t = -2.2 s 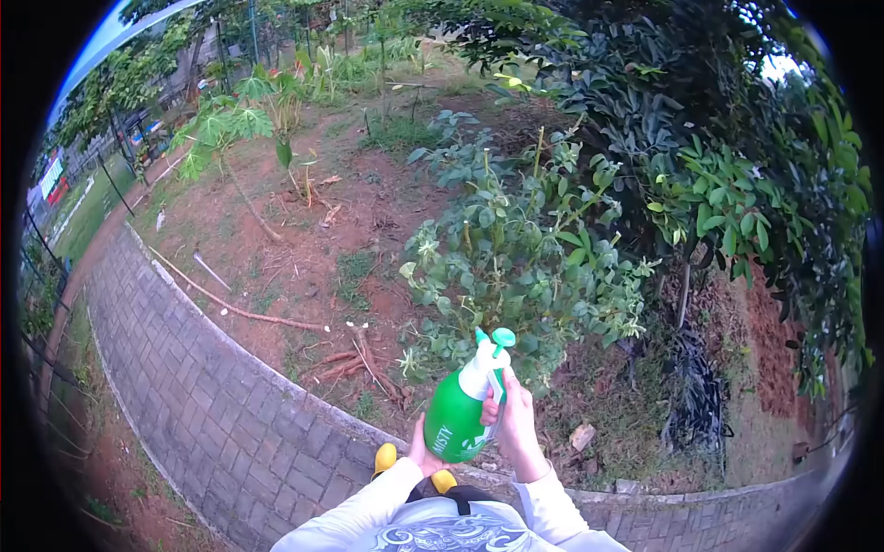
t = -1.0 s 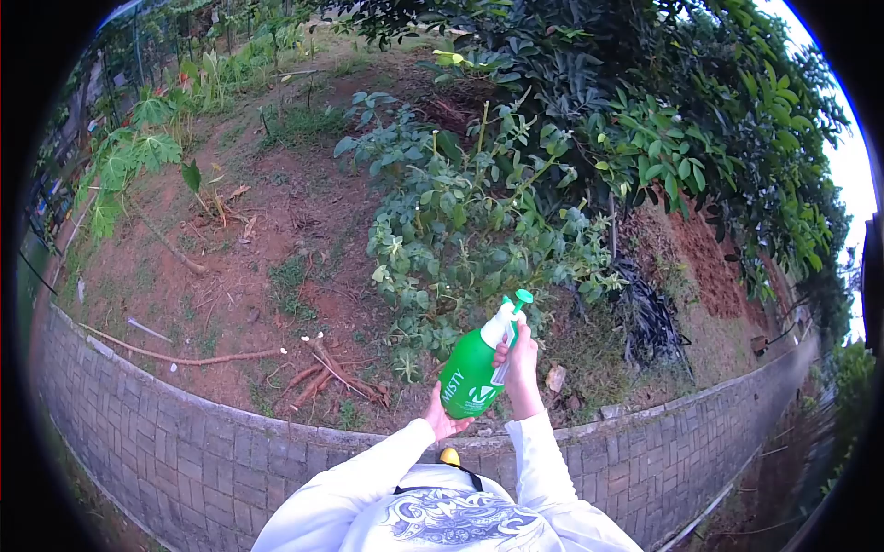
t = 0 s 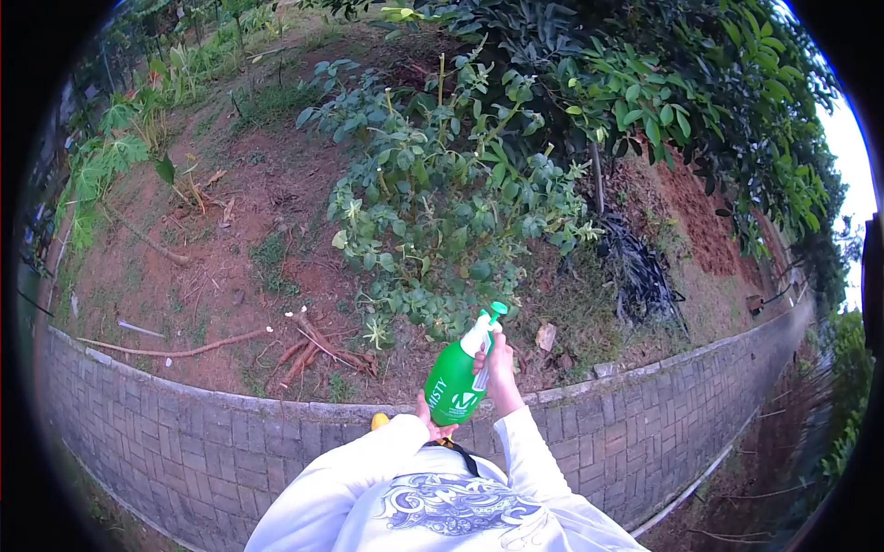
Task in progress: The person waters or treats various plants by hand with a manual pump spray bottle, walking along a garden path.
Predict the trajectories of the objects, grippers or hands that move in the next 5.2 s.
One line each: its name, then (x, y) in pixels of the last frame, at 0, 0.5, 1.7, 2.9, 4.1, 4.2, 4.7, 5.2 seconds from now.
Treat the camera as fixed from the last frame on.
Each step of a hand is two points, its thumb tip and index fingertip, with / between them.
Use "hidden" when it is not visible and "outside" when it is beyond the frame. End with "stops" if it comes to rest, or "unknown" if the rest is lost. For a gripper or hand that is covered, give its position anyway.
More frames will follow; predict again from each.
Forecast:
green pump spray bottle: (460, 377) (424, 390) (523, 337) (434, 354) (480, 227) (478, 212) (418, 228) (400, 287)
left hand: (421, 388)/(453, 408) (398, 398)/(426, 414) (475, 343)/(501, 361) (389, 351)/(423, 354) (433, 245)/(471, 261) (431, 231)/(471, 246) (388, 263)/(430, 266) (378, 321)/(419, 319)
right hand: (498, 332)/(484, 348) (447, 346)/(436, 365) (585, 302)/(569, 320) (482, 306)/(486, 311) (526, 163)/(511, 183) (520, 142)/(505, 165) (423, 151)/(421, 175) (400, 216)/(401, 243)

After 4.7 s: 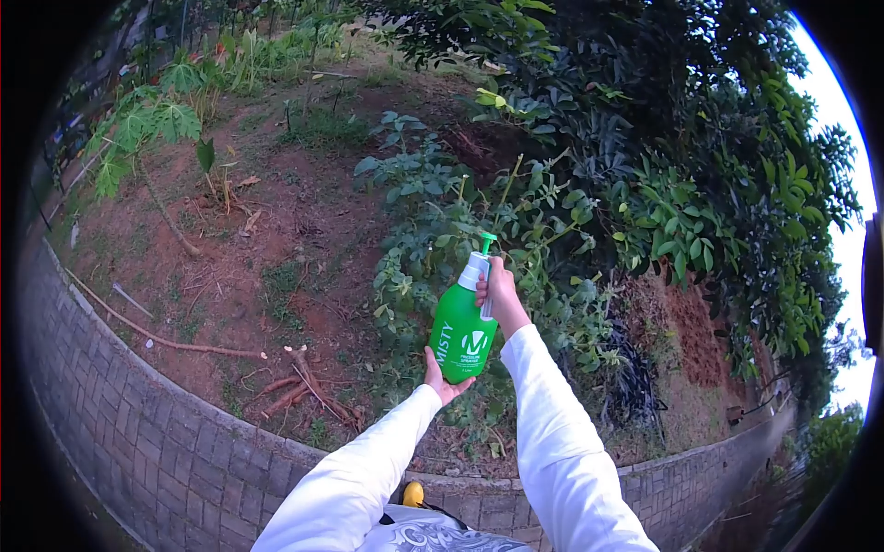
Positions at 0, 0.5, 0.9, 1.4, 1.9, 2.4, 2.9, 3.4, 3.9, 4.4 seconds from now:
green pump spray bottle: (466, 323) (436, 374) (482, 400) (465, 442) (446, 483) (497, 487) (521, 448) (544, 407) (556, 389) (566, 388)
left hand: (425, 346)/(462, 357) (402, 397)/(440, 403) (437, 405)/(463, 427) (426, 450)/(459, 468) (406, 488)/(439, 503) (458, 488)/(475, 508) (481, 460)/(499, 475) (511, 426)/(525, 435) (518, 406)/(524, 417) (528, 409)/(541, 419)
right hand: (492, 255)/(485, 277) (458, 312)/(452, 338) (541, 360)/(524, 375) (509, 402)/(494, 421) (488, 451)/(472, 469) (553, 465)/(536, 479) (561, 414)/(551, 429) (577, 373)/(570, 386) (601, 366)/(591, 380) (607, 359)/(596, 375)

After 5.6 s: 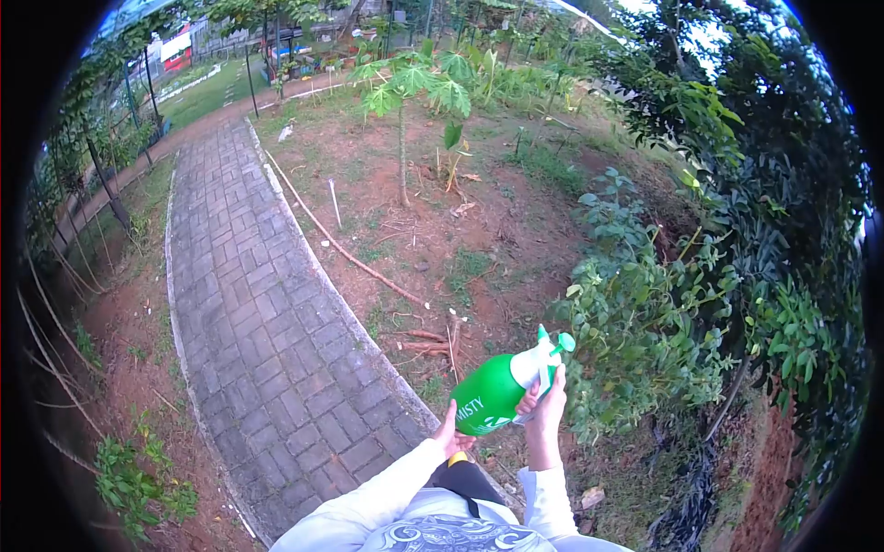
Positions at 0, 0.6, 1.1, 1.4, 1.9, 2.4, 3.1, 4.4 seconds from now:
green pump spray bottle: (497, 389) (351, 289) (319, 202) (319, 153) (340, 120) (343, 80) (375, 72) (334, 112)
left hand: (453, 403)/(472, 424) (321, 319)/(356, 333) (298, 231)/(320, 248) (302, 175)/(313, 192) (326, 134)/(332, 149) (332, 95)/(340, 106) (366, 84)/(367, 93) (326, 126)/(328, 141)
right hand: (567, 367)/(539, 391) (374, 245)/(366, 269) (340, 158)/(328, 175) (346, 117)/(333, 129) (363, 91)/(353, 99) (357, 52)/(351, 60) (394, 44)/(388, 50) (346, 87)/(338, 95)

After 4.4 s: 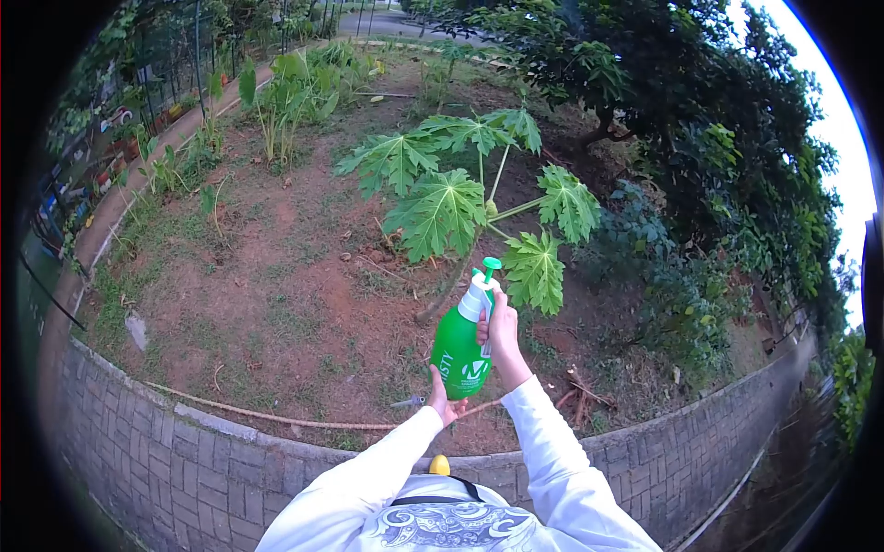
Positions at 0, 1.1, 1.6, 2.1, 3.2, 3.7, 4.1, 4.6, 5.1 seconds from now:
green pump spray bottle: (464, 344) (524, 188) (513, 196) (467, 260) (411, 255) (443, 328) (323, 402) (188, 532) (137, 524)
left hand: (427, 365)/(463, 383) (487, 220)/(506, 233) (504, 241)/(511, 245) (482, 317)/(488, 313) (419, 319)/(424, 315) (408, 364)/(443, 363) (304, 428)/(346, 409) outside/(215, 522) (160, 549)/(164, 524)
right hand: (500, 292)/(487, 316) (570, 127)/(560, 139) (546, 130)/(543, 148) (486, 182)/(488, 208) (425, 165)/(421, 193) (485, 263)/(477, 295) (327, 365)/(341, 406) (158, 521)/(188, 538) (112, 521)/(122, 522)

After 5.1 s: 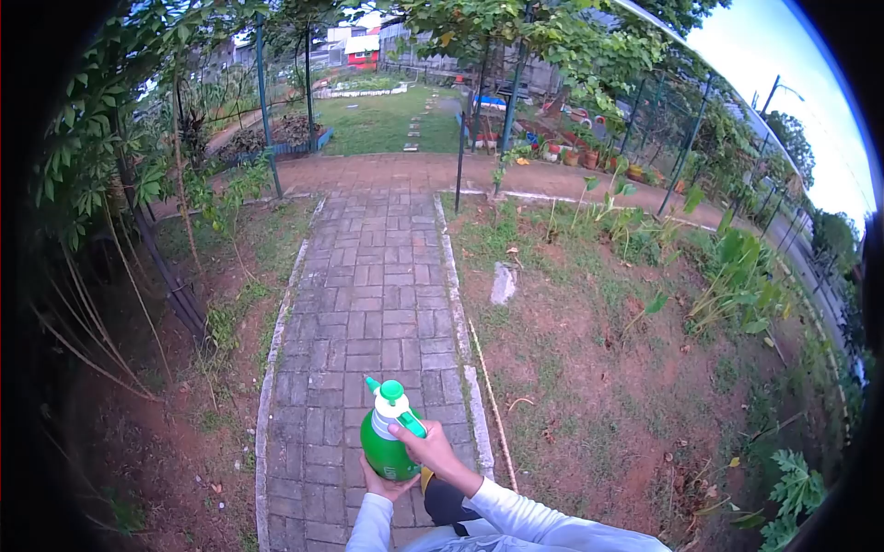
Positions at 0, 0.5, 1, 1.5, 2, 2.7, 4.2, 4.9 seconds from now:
green pump spray bottle: (392, 437) (384, 279) (384, 182) (419, 162) (436, 150) (476, 154) (500, 148) (463, 159)
left hand: (359, 450)/(393, 447) (353, 303)/(381, 305) (355, 200)/(377, 206) (401, 171)/(416, 181) (419, 161)/(432, 171) (463, 165)/(467, 178) (487, 157)/(491, 165) (451, 168)/(456, 177)
right hand: (394, 427)/(405, 444) (384, 257)/(382, 261) (383, 161)/(382, 165) (418, 143)/(417, 146) (437, 130)/(436, 134) (491, 135)/(482, 139) (511, 134)/(506, 138) (473, 143)/(467, 146)

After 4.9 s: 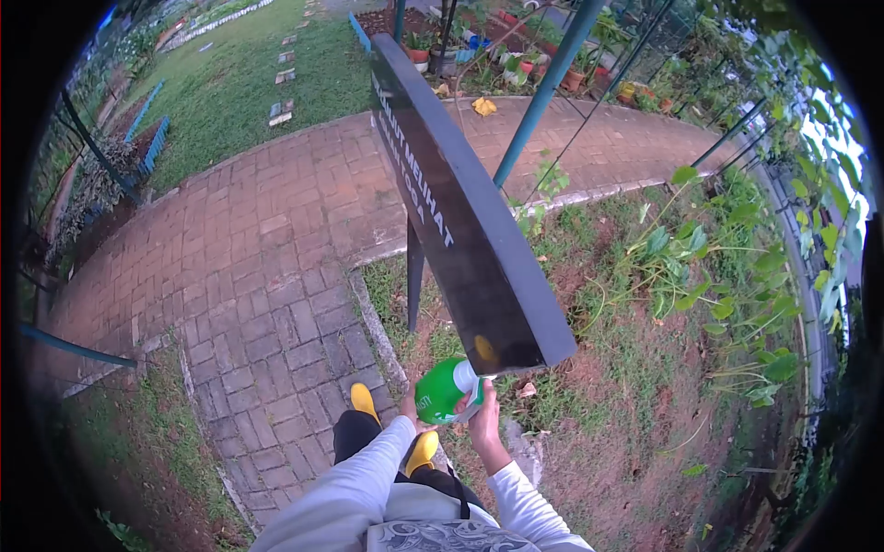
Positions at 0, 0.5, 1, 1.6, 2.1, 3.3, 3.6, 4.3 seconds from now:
green pump spray bottle: (449, 388) (226, 296) (184, 238) (269, 97) (386, 134) (434, 204) (429, 206) (468, 208)
left hand: (412, 384)/(430, 395) (215, 322)/(249, 315) (168, 259)/(192, 251) (253, 136)/(276, 140) (376, 141)/(377, 163) (421, 194)/(407, 210) (419, 193)/(403, 207) (450, 198)/(440, 215)
right hand: (490, 383)/(469, 399) (198, 285)/(207, 312) (170, 233)/(173, 236) (258, 62)/(258, 73) (417, 107)/(395, 113) (477, 212)/(462, 205) (467, 219)/(453, 211) (505, 212)/(489, 205)

